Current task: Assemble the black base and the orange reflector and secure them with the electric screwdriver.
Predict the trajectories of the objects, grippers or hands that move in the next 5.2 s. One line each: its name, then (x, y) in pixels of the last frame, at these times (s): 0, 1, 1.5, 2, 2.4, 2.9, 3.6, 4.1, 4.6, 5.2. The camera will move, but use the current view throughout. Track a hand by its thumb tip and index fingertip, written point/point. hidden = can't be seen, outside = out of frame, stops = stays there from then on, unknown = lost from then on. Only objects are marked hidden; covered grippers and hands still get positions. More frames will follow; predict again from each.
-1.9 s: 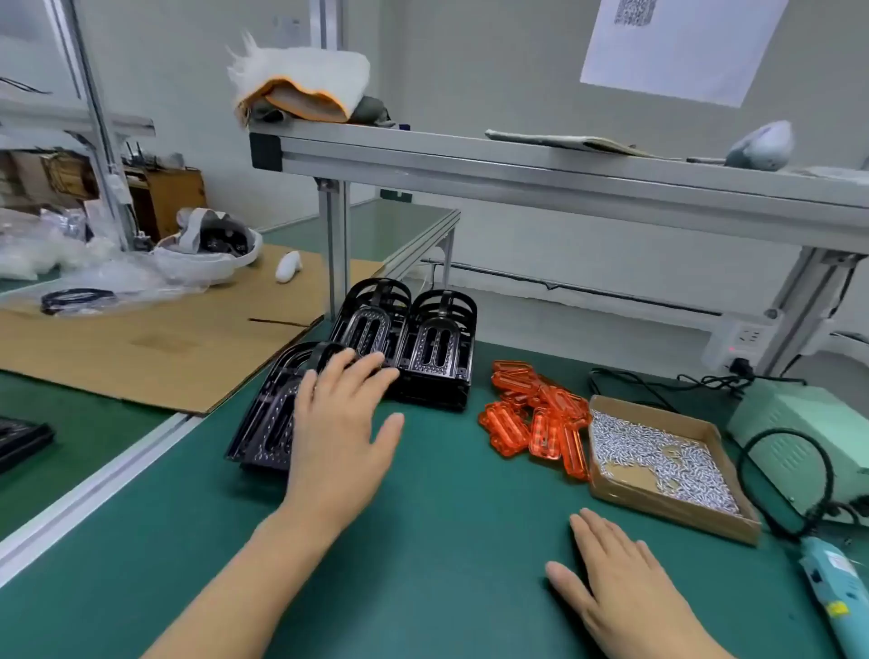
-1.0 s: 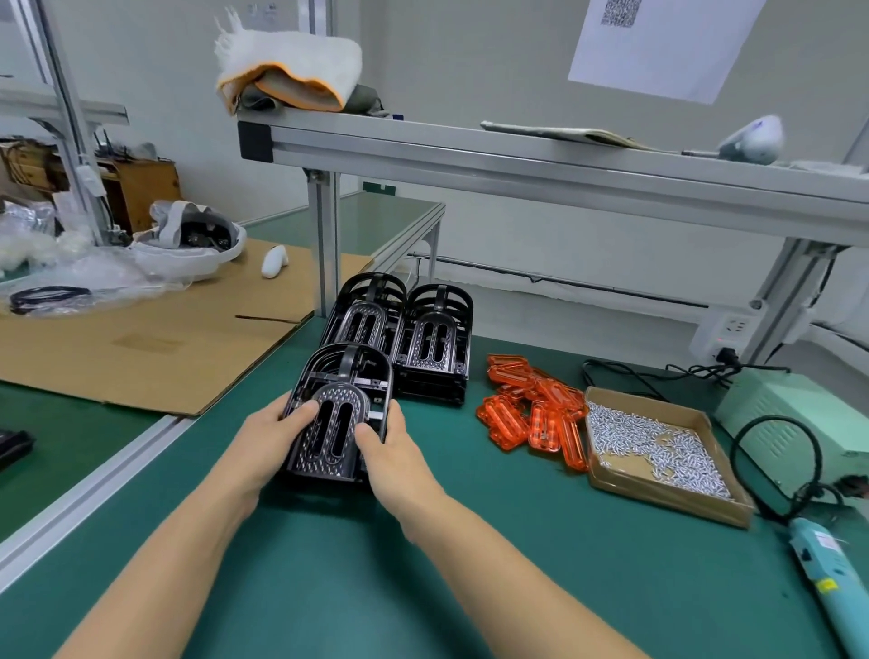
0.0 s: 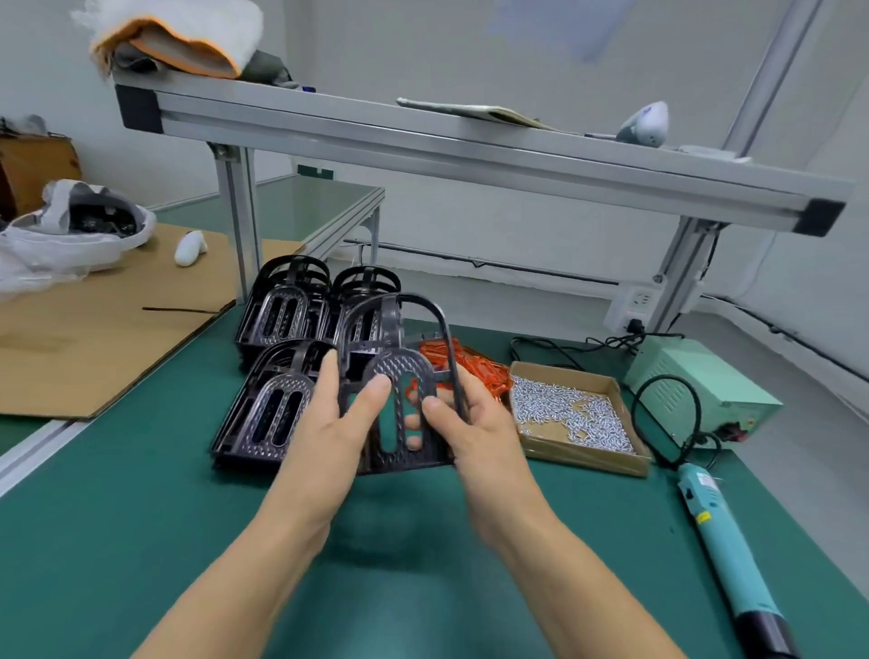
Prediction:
black plastic base: (398, 390) (482, 553) (479, 553) (492, 568) (492, 568) (492, 568) (492, 568) (477, 557) stops
orange reflector: (496, 415) (496, 415) (492, 405) (502, 467) (528, 480) (532, 499) (522, 517) (507, 550) (507, 558) (514, 556)
left hand: (393, 375)/(356, 334) (435, 486)/(416, 454) (433, 482)/(415, 454) (490, 448)/(487, 421) (495, 468)/(509, 443) (494, 469)/(515, 459) (490, 467)/(497, 449) (442, 498)/(459, 468) (434, 508)/(451, 482) (500, 546)/(515, 544)
right hand: (421, 401)/(414, 356) (505, 429)/(505, 417) (493, 410)/(504, 407) (528, 459)/(534, 469) (554, 504)/(563, 478) (576, 511)/(571, 499) (545, 548)/(540, 510) (526, 571)/(516, 541) (530, 568)/(525, 537) (531, 556)/(521, 535)

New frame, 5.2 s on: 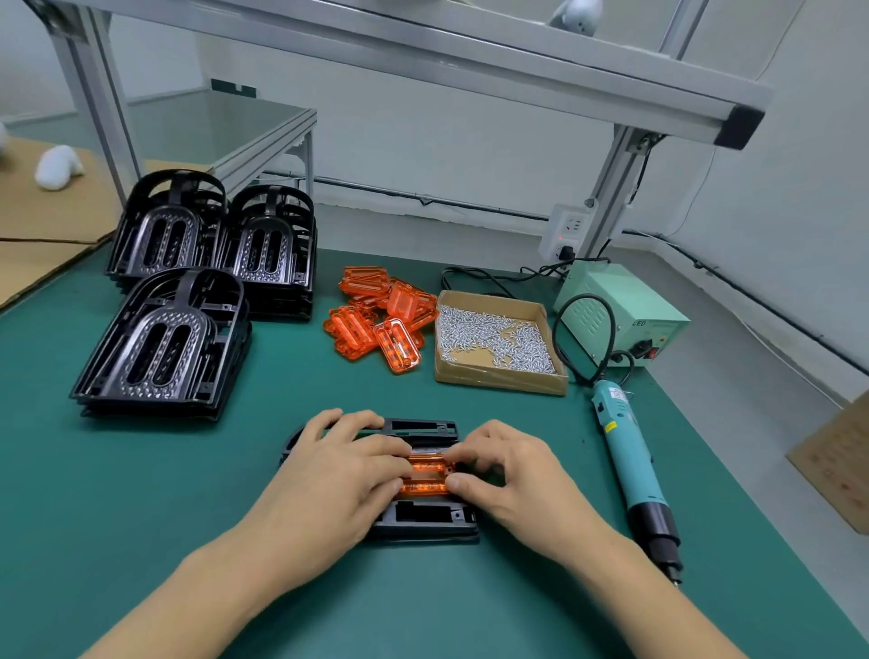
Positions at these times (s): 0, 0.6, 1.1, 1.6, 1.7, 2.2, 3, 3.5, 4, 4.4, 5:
teal electric screwdriver: (634, 473) (637, 466) (715, 421) (768, 337) (776, 335) (731, 300) (721, 311) (704, 334) (687, 344) (664, 325) (560, 323)
small silver screw: hidden hidden hidden hidden hidden (476, 381) (482, 408) (472, 422) (465, 415) (467, 435) (452, 461)
left hand: (407, 468)/(426, 464) (462, 344)/(471, 346) (456, 349)/(464, 355) (475, 345)/(474, 355) (485, 337)/(487, 341) (476, 395)/(485, 380) (505, 433)/(489, 407) (468, 426)/(481, 422) (468, 423)/(477, 404) (449, 466)/(452, 434) (449, 543)/(467, 478)
right hand: (442, 474)/(434, 456) (591, 449)/(634, 426) (661, 420)/(662, 396) (731, 323)/(731, 307) (728, 318)/(739, 307) (705, 261)/(700, 276) (694, 266)/(708, 270) (651, 301)/(675, 294) (639, 305)/(659, 308) (598, 306)/(618, 297) (507, 327)/(522, 313)

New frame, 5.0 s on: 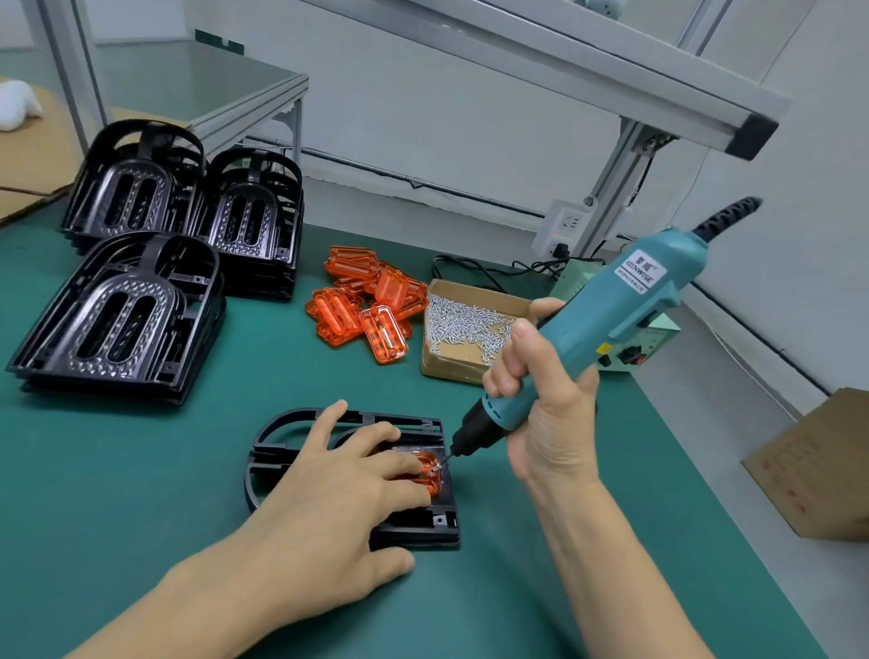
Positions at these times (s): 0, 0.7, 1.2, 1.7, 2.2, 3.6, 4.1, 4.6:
black plastic base: (360, 478) (359, 476) (358, 477) (363, 452) (377, 459) stops
orange reflector: (414, 474) (416, 474) (417, 475) (419, 451) (401, 449) stops
teal electric screwdriver: (587, 333) (533, 310) (551, 329) (665, 307) (671, 342) (711, 332) (687, 309) (693, 309)
left hand: (430, 552)/(451, 481) (431, 529)/(451, 476) (426, 532)/(448, 484) (430, 506)/(445, 463) (470, 338)/(474, 341) (456, 350)/(461, 334) (418, 418)/(415, 397) (415, 424)/(410, 406)
right hand: (509, 327)/(526, 312) (453, 331)/(464, 294) (465, 347)/(485, 328) (582, 285)/(609, 273) (616, 300)/(632, 311) (667, 282)/(677, 295) (657, 255)/(643, 270) (659, 256)/(642, 274)

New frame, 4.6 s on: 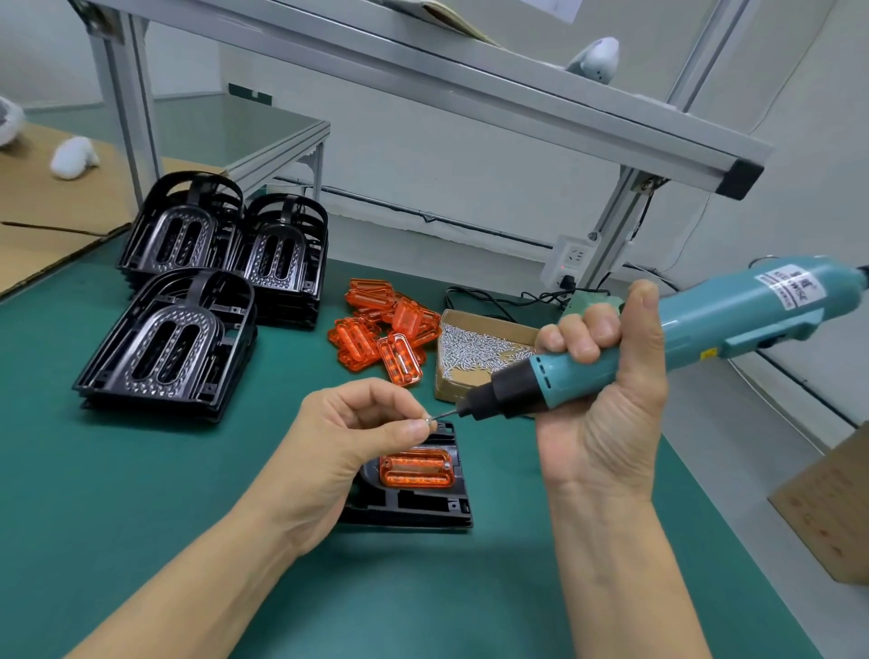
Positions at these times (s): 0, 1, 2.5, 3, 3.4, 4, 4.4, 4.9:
teal electric screwdriver: (672, 336) (534, 338) (350, 303) (396, 312) (417, 325) (544, 330) (672, 400) (648, 491)
small silver screw: (432, 420) (400, 447) hidden hidden hidden hidden hidden hidden
left hand: (431, 437)/(426, 422) (387, 542)/(392, 398) (382, 532)/(381, 408) (383, 531)/(381, 408) (386, 530)/(381, 406) (383, 530)/(379, 407) (382, 533)/(378, 406) (383, 534)/(380, 399)
right hand: (639, 291)/(628, 306) (500, 311)/(514, 304) (350, 332)/(356, 308) (388, 323)/(403, 303) (392, 347)/(408, 332) (528, 307)/(523, 310) (637, 355)/(640, 380) (611, 442)/(645, 472)

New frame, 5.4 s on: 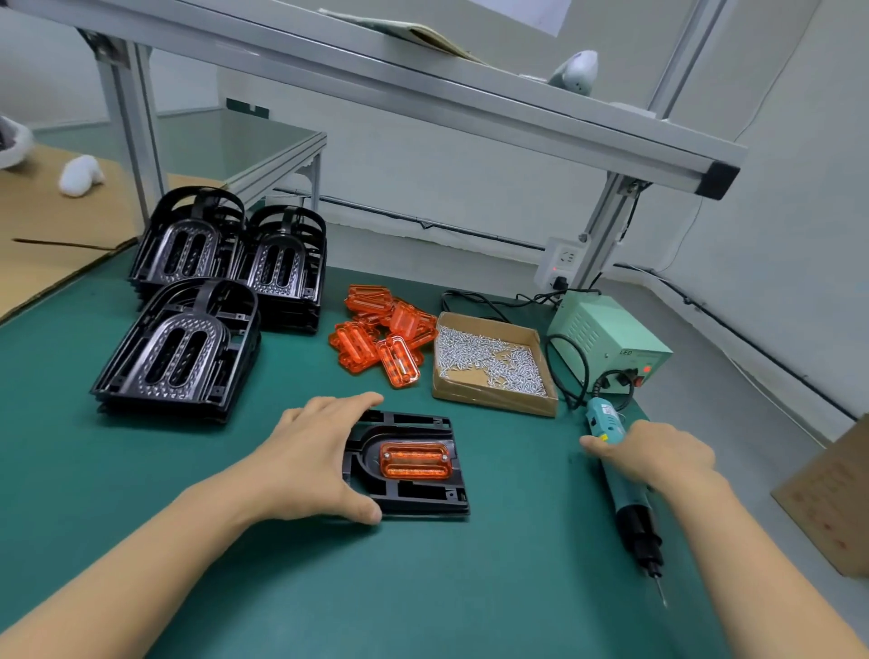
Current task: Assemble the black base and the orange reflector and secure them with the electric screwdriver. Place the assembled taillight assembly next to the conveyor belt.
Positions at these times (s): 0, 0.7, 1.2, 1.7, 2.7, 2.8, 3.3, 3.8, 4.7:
black plastic base: (391, 463) (383, 477) (379, 428) (226, 372) outside outside outside outside outside
orange reflector: (415, 459) (399, 479) (398, 440) (233, 396) outside outside outside outside outside
teal electric screwdriver: (622, 476) (606, 462) stops
left hand: (384, 519)/(385, 389) (338, 519)/(389, 385) (330, 429)/(332, 336) (231, 384)/(126, 312) outside outside outside outside outside
right hand: (582, 430)/(633, 458) (413, 436)/(402, 396) (415, 417)/(408, 378) (270, 379)/(282, 333) outside outside outside outside outside

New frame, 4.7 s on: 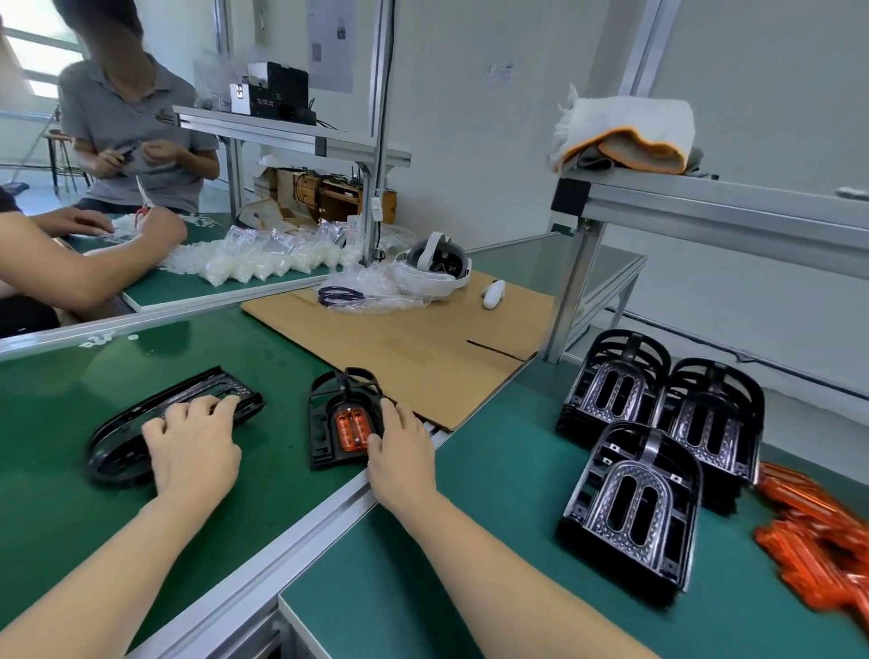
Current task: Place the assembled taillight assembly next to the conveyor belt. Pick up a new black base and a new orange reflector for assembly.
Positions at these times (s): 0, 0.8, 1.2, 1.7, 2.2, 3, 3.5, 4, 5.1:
long black plastic part: (174, 425) (251, 381) (275, 379) (275, 379) hidden hidden hidden hidden hidden
black plastic base: (634, 500) (634, 500) (634, 500) (649, 493) outside outside outside outside outside
left hand: (212, 444)/(223, 398) (291, 380)/(297, 353) (559, 429)/(554, 398) (622, 450)/(598, 427) (838, 612)/outside outside/(821, 605) outside/(845, 644) outside/(850, 644) outside
right hand: (377, 428)/(386, 392) (508, 473)/(490, 421) (671, 499)/(702, 455) (668, 520)/(704, 496) outside outside outside outside outside

